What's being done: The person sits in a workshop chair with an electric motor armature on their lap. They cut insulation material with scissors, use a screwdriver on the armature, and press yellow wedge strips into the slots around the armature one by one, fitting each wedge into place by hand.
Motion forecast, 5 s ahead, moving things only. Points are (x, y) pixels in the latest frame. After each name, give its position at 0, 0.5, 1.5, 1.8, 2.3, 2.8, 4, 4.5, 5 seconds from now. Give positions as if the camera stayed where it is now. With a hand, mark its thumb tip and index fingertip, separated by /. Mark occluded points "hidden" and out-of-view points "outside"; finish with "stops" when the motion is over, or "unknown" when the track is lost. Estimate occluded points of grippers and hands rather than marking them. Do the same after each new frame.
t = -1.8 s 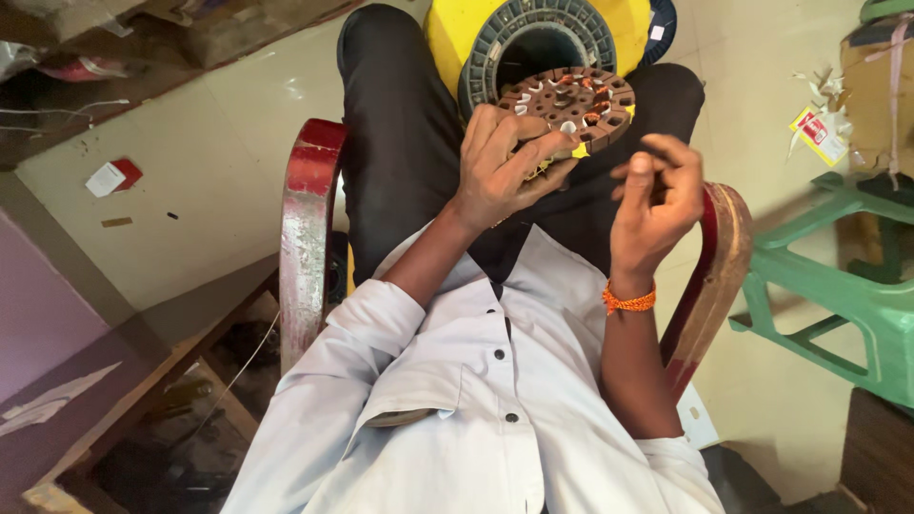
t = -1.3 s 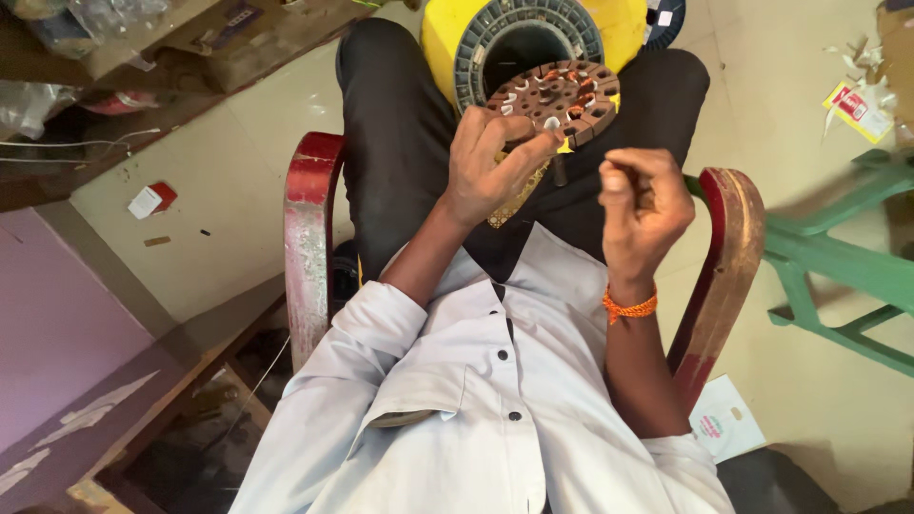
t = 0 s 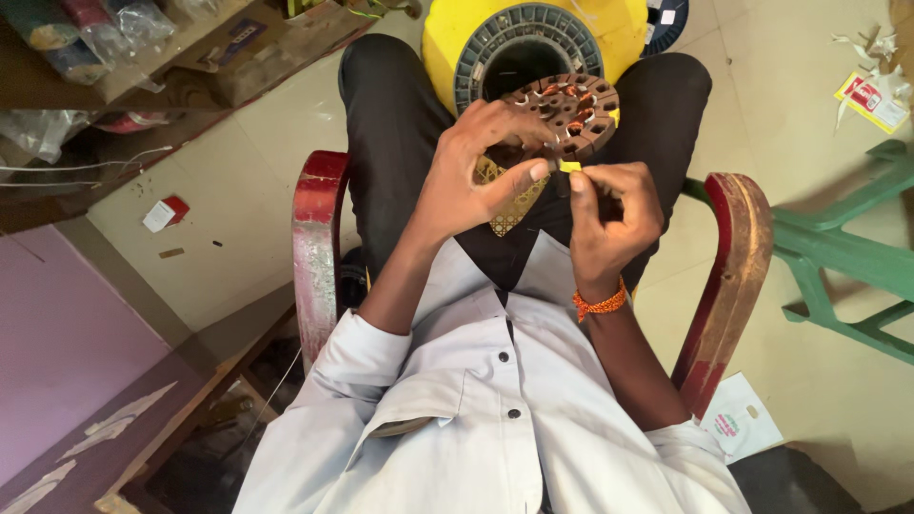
small yellow tape piece: (570, 167) (564, 173) (549, 165) (558, 162) (569, 160) (576, 165) (542, 163) stops
left hand: (546, 171)/(545, 133) (538, 175)/(542, 143) (558, 167)/(559, 130) (561, 163)/(558, 140) (556, 163)/(554, 135) (551, 160)/(556, 141) (546, 179)/(533, 139) (571, 180)/(545, 139) (583, 180)/(561, 153)
right hand: (575, 171)/(589, 174) (575, 177)/(590, 178) (570, 165)/(585, 168) (570, 165)/(585, 167) (572, 162)/(580, 176) (563, 166)/(546, 167) (621, 179)/(615, 157) (573, 150)/(599, 126) (616, 129)/(613, 119)

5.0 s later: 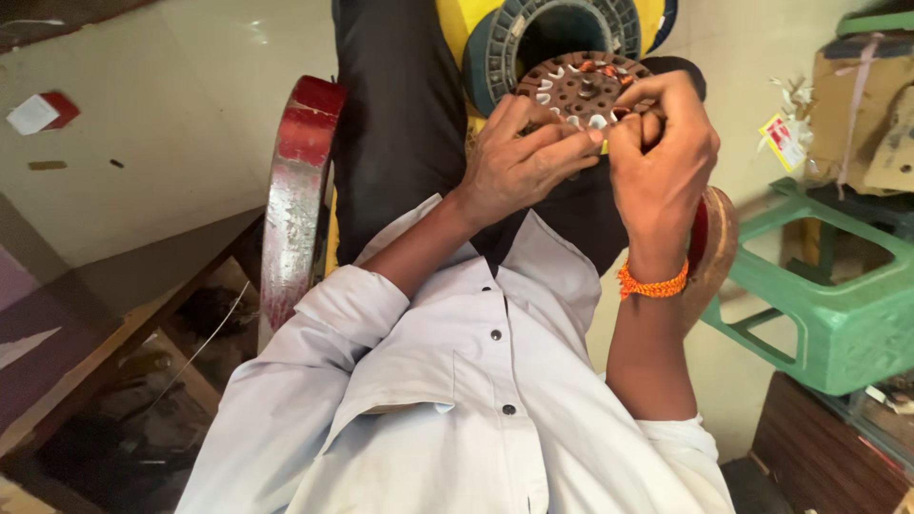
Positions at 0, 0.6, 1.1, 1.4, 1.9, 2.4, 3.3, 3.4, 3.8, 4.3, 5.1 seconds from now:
round brown slotted motor armature: (583, 97) (586, 101) (571, 97) (571, 91) (569, 89) (573, 86) (558, 70) (558, 70) (564, 80) (562, 80) (555, 88)
left hand: (596, 162)/(595, 129) (593, 155)/(601, 142) (569, 149)/(579, 122) (563, 132)/(576, 115) (528, 139)/(540, 85) (513, 116)/(534, 90) (511, 97)/(533, 73) (506, 101)/(537, 74) (490, 105)/(487, 75) (519, 118)/(549, 88) (495, 122)/(525, 78)
right hand: (635, 117)/(637, 106) (725, 182)/(727, 180) (729, 206)/(726, 200) (709, 205)/(708, 198) (696, 200)/(698, 189) (694, 190)/(691, 191) (609, 173)/(607, 169) (615, 168)/(613, 163) (671, 156)/(663, 154) (640, 150)/(631, 146) (631, 124)/(629, 110)

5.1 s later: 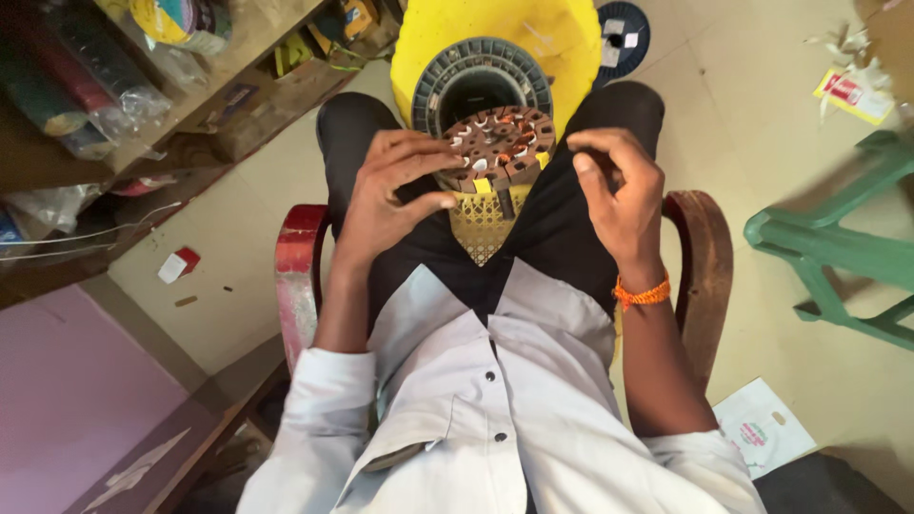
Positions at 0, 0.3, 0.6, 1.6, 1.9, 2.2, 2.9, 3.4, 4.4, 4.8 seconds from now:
round brown slotted motor armature: (494, 148) (501, 148) (501, 141) (515, 152) (516, 154) (509, 149) stops
left hand: (453, 192)/(461, 150) (481, 160)/(521, 92) (528, 168)/(579, 75) (528, 153)/(557, 32) (544, 156)/(561, 33) (526, 158)/(545, 31) (547, 166)/(551, 57) (514, 171)/(528, 145) (545, 204)/(573, 87) (532, 178)/(550, 115)
right hand: (581, 155)/(577, 142) (558, 166)/(562, 129) (554, 162)/(550, 117) (550, 183)/(543, 114) (548, 187)/(544, 115) (549, 187)/(545, 116) (550, 177)/(544, 119) (545, 178)/(550, 153) (552, 163)/(550, 132) (546, 164)/(542, 128)

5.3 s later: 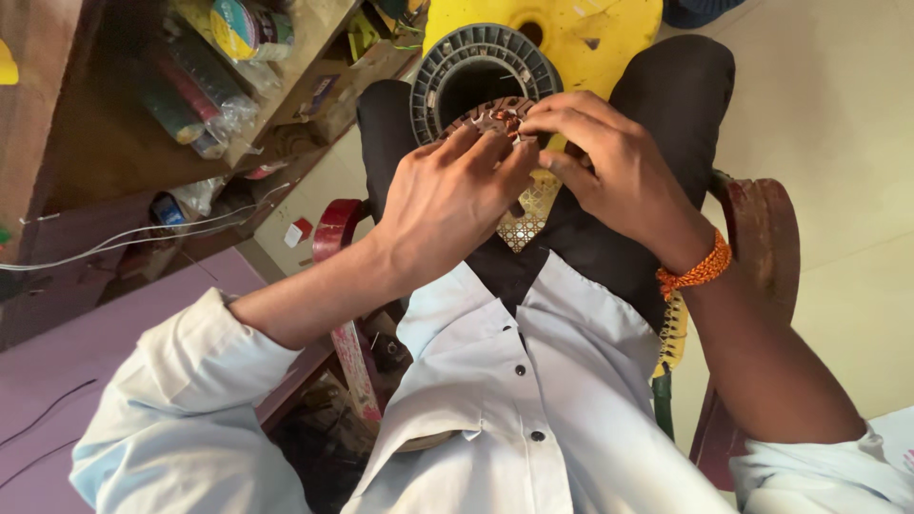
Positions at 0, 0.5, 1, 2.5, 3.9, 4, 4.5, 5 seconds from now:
round brown slotted motor armature: (497, 143) (489, 145) (506, 142) (480, 149) (456, 171) stops
small yellow tape piece: (524, 165) (523, 166) (522, 167) hidden (483, 255) (485, 256) (478, 249) (497, 208)
left hand: (515, 188)/(526, 151) (511, 173)/(516, 155) (508, 181)/(508, 146) (496, 194)/(497, 200) (467, 246)/(483, 238) (467, 243)/(486, 236) (473, 236)/(490, 232) (500, 230)/(498, 223)
right hand: (543, 158)/(534, 125) (561, 163)/(532, 123) (543, 141)/(531, 114) (520, 182)/(511, 132) (504, 270)/(516, 242) (504, 269)/(511, 237) (480, 247)/(491, 236) (515, 206)/(519, 211)

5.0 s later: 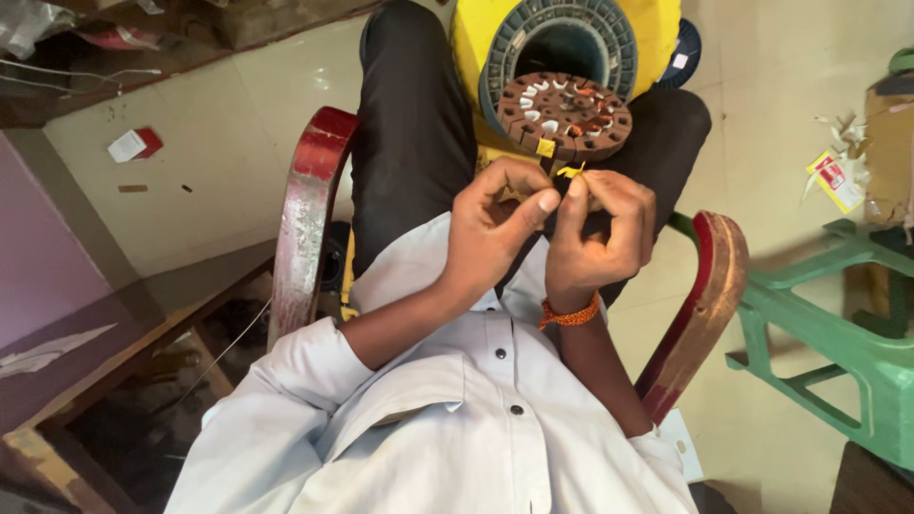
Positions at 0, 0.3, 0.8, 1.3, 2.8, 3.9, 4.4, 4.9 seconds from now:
left hand: (550, 196)/(543, 189) (548, 180)/(552, 164) (546, 171)/(553, 160) (546, 168)/(555, 150) (558, 161)/(558, 157) (563, 173)/(550, 152) (566, 181)/(553, 160) (565, 185)/(552, 159)
right hand: (579, 175)/(590, 180) (569, 176)/(580, 177) (561, 175)/(573, 176) (571, 176)/(576, 174) (622, 191)/(601, 171) (576, 174)/(577, 174) stops

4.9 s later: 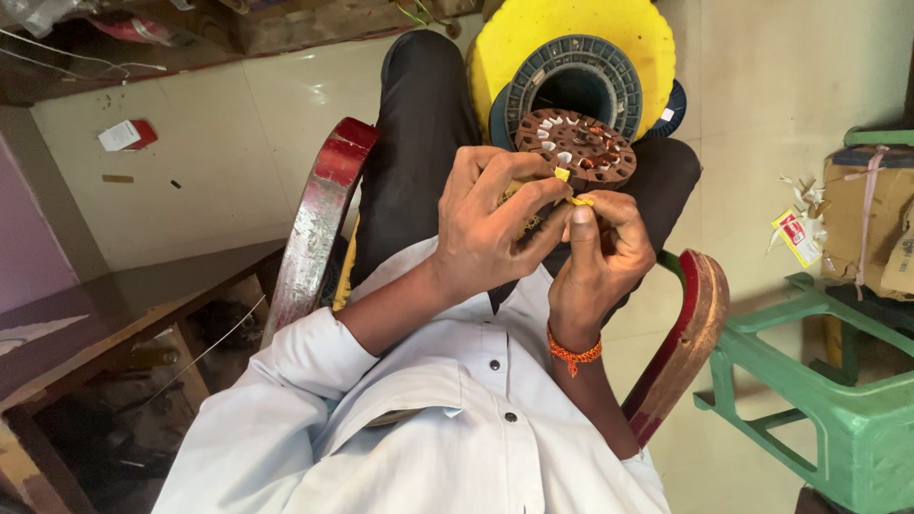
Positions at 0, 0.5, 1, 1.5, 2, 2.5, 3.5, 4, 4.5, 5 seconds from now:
small yellow tape piece: (581, 201) (581, 194) (576, 194) (578, 192) (586, 196) (582, 212) (590, 199) (583, 206) (538, 198) (558, 231)
left hand: (567, 210)/(558, 185) (569, 205)/(554, 193) (568, 202)/(553, 174) (567, 202)/(556, 183) (572, 200)/(566, 180) (567, 214)/(557, 200) (573, 202)/(576, 189) (569, 201)/(566, 213) (522, 185)/(526, 205) (540, 224)/(542, 247)
right hand: (580, 205)/(578, 210) (580, 200)/(577, 202) (578, 198)/(574, 202) (578, 197)/(574, 199) (583, 201)/(578, 192) (590, 218)/(585, 224) (599, 202)/(583, 202) (605, 215)/(588, 208) (599, 230)/(624, 216) (559, 229)/(576, 229)

